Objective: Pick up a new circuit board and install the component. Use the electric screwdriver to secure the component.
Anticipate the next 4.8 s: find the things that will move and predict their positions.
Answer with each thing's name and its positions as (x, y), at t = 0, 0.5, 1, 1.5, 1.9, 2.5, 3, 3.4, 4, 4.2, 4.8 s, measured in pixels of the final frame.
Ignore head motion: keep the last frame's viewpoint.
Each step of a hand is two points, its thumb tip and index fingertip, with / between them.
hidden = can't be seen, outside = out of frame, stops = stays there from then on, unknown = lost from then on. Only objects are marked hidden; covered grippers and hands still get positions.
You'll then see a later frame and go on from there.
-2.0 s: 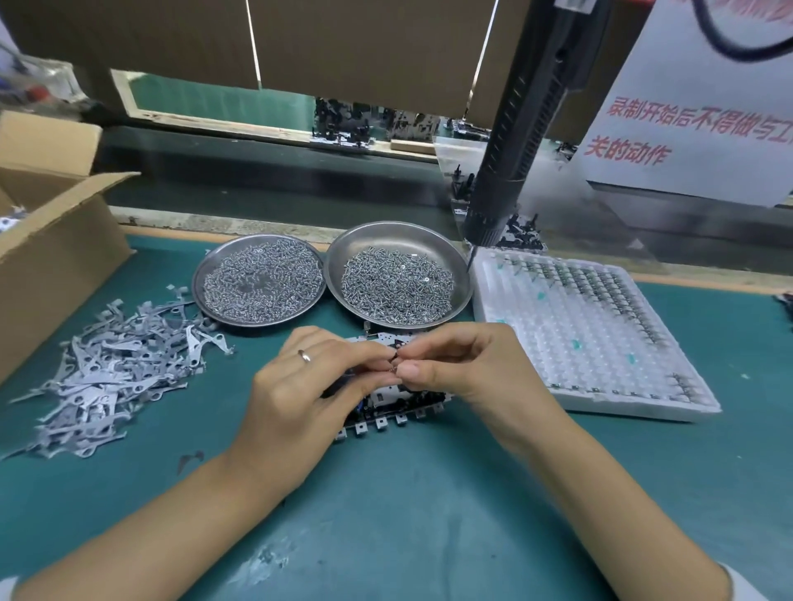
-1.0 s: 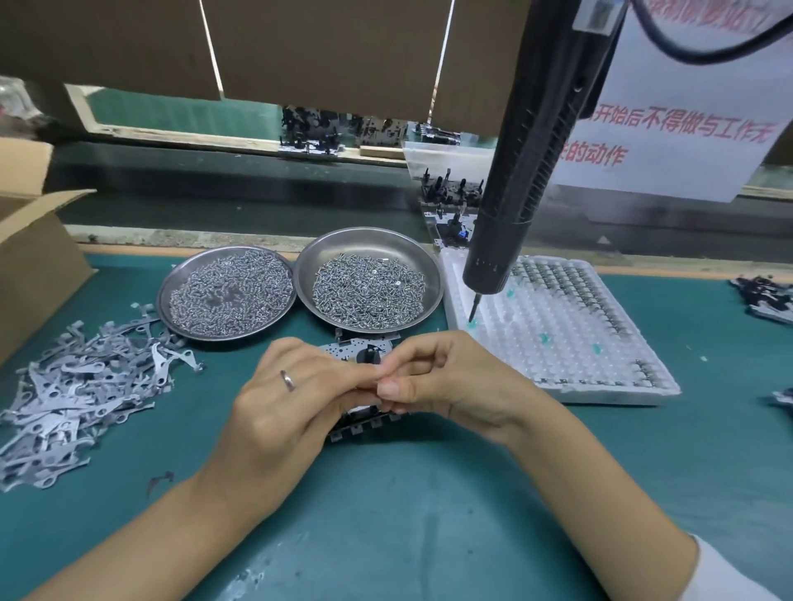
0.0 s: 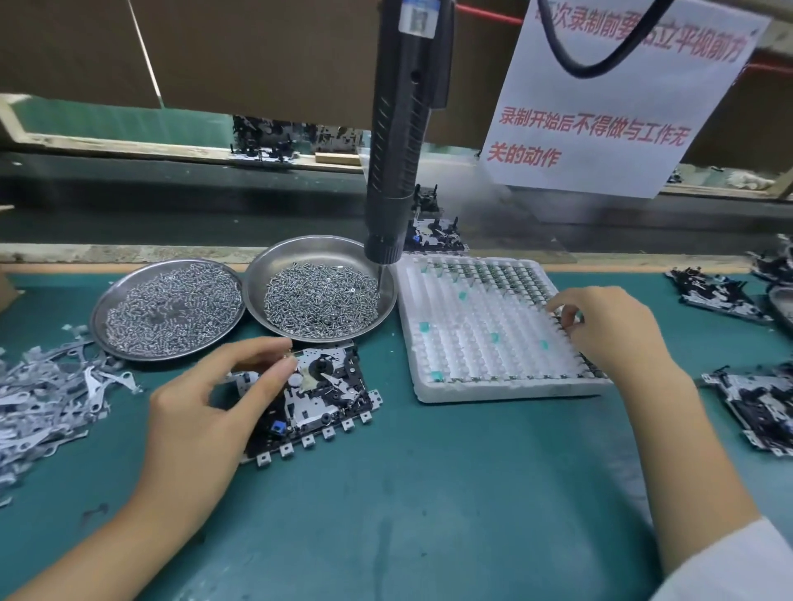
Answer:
black electric screwdriver: (404, 112) (404, 112) (404, 112) (404, 112) (404, 112) (404, 112) (404, 112) (404, 112) (404, 112) (404, 112) (377, 192)
small green and silver component: (554, 313) (480, 329) (340, 373) (329, 379) (328, 379) (307, 386) (299, 417) (303, 418) (307, 415) (308, 412) (299, 417)
left hand: (291, 371)/(296, 349) (298, 375)/(301, 350) (328, 392)/(325, 365) (331, 397)/(332, 378) (326, 395)/(331, 378) (320, 397)/(316, 361) (281, 368)/(293, 362) (307, 421)/(315, 390) (314, 427)/(319, 401) (319, 427)/(317, 404) (317, 429)/(314, 409)
right hand: (589, 323)/(545, 305) (481, 335)/(480, 336) (347, 387)/(338, 362) (336, 390)/(330, 367) (330, 387)/(320, 366) (322, 393)/(307, 378) (308, 417)/(299, 409) (314, 420)/(301, 413) (342, 378)/(327, 362) (403, 244)/(467, 179) (294, 262)/(332, 239)

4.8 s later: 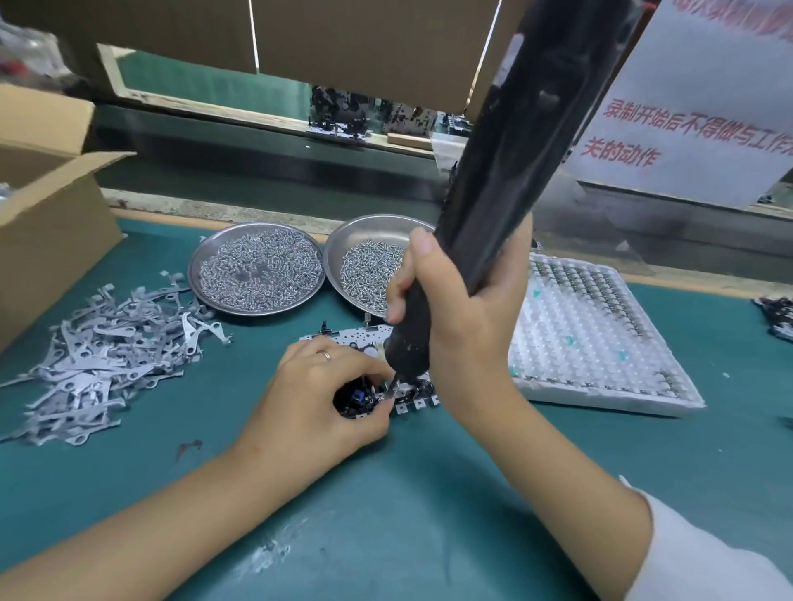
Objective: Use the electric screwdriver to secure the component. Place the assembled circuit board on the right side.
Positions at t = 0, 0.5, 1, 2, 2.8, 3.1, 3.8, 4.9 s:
black electric screwdriver: (502, 174) (505, 184) (503, 185) (575, 91) stops
black and silver circuit board: (369, 374) (369, 374) (369, 374) (369, 374) (621, 488) (764, 472) (742, 453) (742, 453)
black and silver circuit board: hidden hidden hidden hidden (531, 187) (531, 187) (531, 187) (503, 172)
small green and silver component: (384, 389) (384, 388) (384, 388) outside stops
left hand: (395, 403)/(392, 384) (390, 405)/(388, 387) (389, 407)/(386, 389) (383, 350)/(391, 330) (343, 323)/(364, 309) (340, 319)/(359, 305) (381, 284)/(388, 259) (449, 181)/(468, 170)
right hand: (413, 235)/(455, 217) (407, 241)/(452, 235) (404, 246)/(449, 240) (483, 308)/(508, 282) (583, 523)/(570, 527) (726, 520)/(716, 499) (432, 337)/(430, 331) (427, 346)/(413, 316)

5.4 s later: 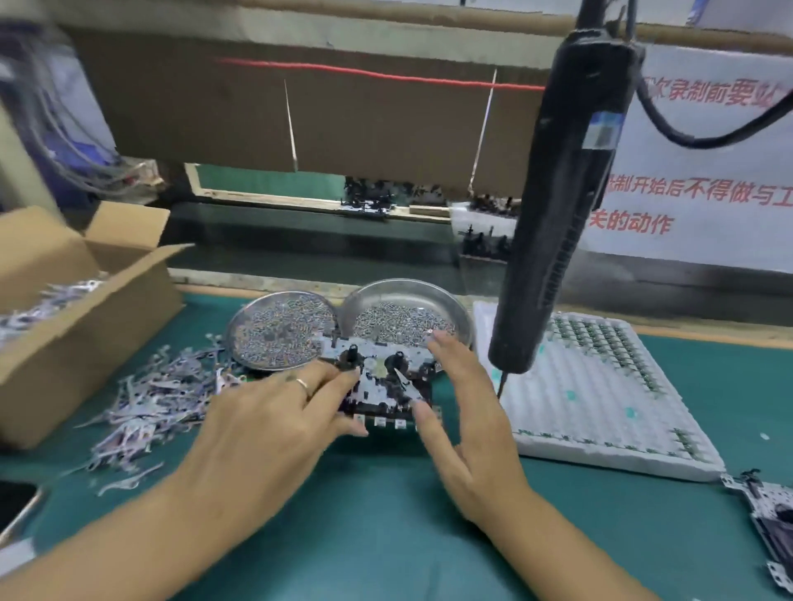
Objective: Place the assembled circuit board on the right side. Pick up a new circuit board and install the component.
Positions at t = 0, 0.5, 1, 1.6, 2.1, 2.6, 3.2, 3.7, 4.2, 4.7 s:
black and silver circuit board: (382, 378) (339, 426) (353, 426) stops
flat gray metal lever: hidden (236, 385) (247, 359) (365, 417) (356, 427) (353, 434) stops
left hand: (361, 415)/(341, 381) (249, 395)/(236, 379) (255, 342)/(251, 367) (360, 419)/(367, 415) (349, 427)/(345, 433) (354, 435)/(344, 439) (363, 431)/(358, 419) (354, 425)/(359, 408) (294, 336)/(296, 334) (311, 355)/(316, 339)
right hand: (413, 395)/(420, 334) (364, 457)/(362, 433) (379, 434)/(365, 411) (377, 414)/(371, 396) (371, 422)/(361, 406) (369, 444)/(358, 426) (376, 438)/(373, 441) (396, 399)/(385, 403) (399, 398)/(387, 400) (399, 392)/(385, 384)

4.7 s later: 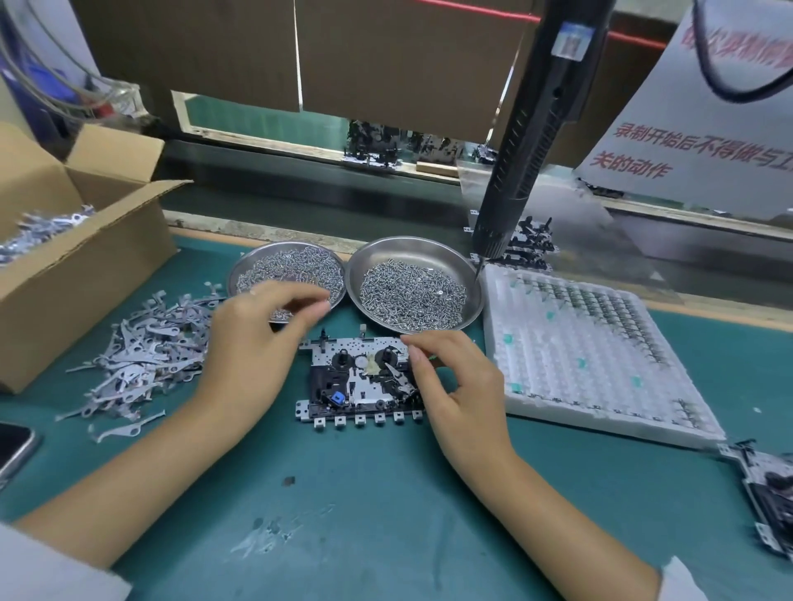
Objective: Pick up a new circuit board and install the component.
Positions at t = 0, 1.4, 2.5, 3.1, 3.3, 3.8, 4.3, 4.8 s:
small green and silver component: hidden hidden hidden hidden (652, 348) (607, 349) (386, 351) (389, 353)
left hand: (323, 307)/(329, 291) (376, 356)/(370, 332) (379, 356)/(374, 325) (358, 341)/(366, 328) (357, 340)/(365, 324) (368, 353)/(374, 328) (376, 356)/(387, 332) (387, 361)/(390, 345)
right hand: (414, 349)/(399, 341) (395, 343)/(393, 327) (382, 348)/(373, 333) (680, 357)/(641, 342) (681, 366)/(632, 343) (615, 348)/(604, 350) (387, 365)/(387, 340) (392, 362)/(387, 341)

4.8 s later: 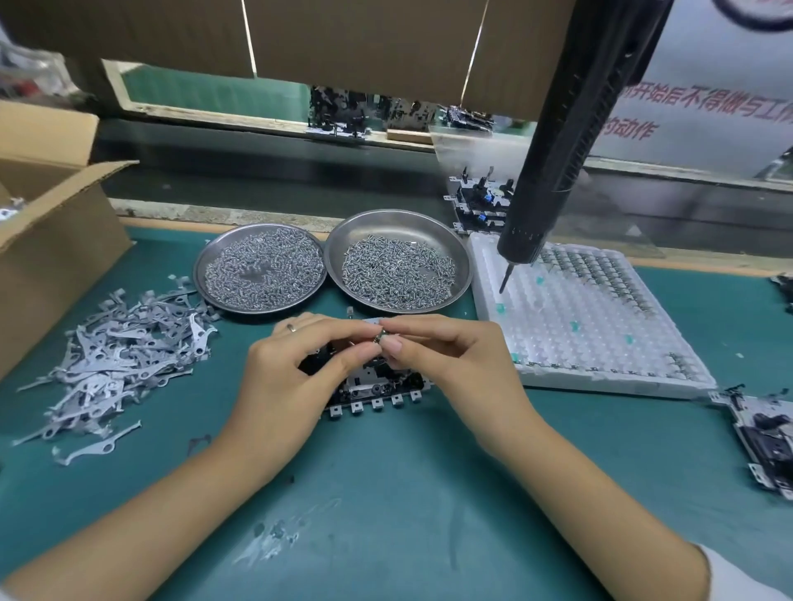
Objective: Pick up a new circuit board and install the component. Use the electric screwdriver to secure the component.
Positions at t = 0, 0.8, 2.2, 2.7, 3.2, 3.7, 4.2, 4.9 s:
black electric screwdriver: (576, 112) (576, 112) (576, 112) (474, 100) (440, 159) (441, 162) (445, 168) (498, 154)
small green and silver component: (383, 336) (359, 374) (364, 382) (363, 379) (357, 385) (360, 385) stops
left hand: (381, 345)/(384, 327) (347, 331)/(353, 308) (370, 395)/(371, 371) (373, 394)/(374, 370) (367, 399)/(368, 378) (367, 397)/(365, 377) (366, 394)/(364, 375) (367, 398)/(371, 372)
right hand: (386, 344)/(379, 323) (365, 377)/(357, 364) (482, 160)/(618, 69) (409, 164)/(457, 124) (371, 231)/(408, 210) (367, 236)/(404, 217) (363, 237)/(404, 213) (399, 224)/(440, 197)

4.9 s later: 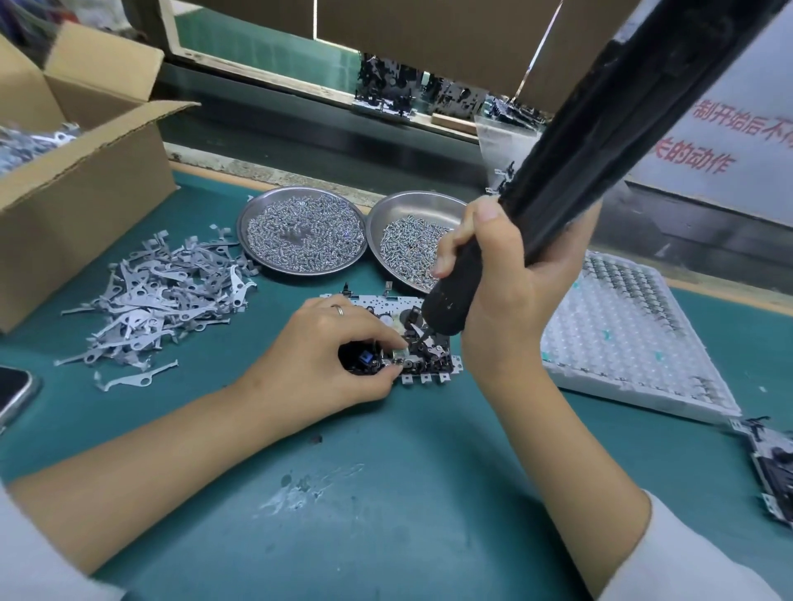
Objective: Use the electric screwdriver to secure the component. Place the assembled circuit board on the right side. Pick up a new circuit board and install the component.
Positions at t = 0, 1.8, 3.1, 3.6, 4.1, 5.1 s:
black electric screwdriver: (595, 142) (625, 70) stops
black and silver circuit board: (394, 340) outside outside outside outside hidden
black and silver circuit board: hidden (660, 209) (660, 209) (618, 182) (590, 164) (395, 345)
small green and silver component: (401, 356) hidden outside outside outside hidden
left hand: (398, 373)/(406, 347) outside (561, 252)/(517, 273) unknown

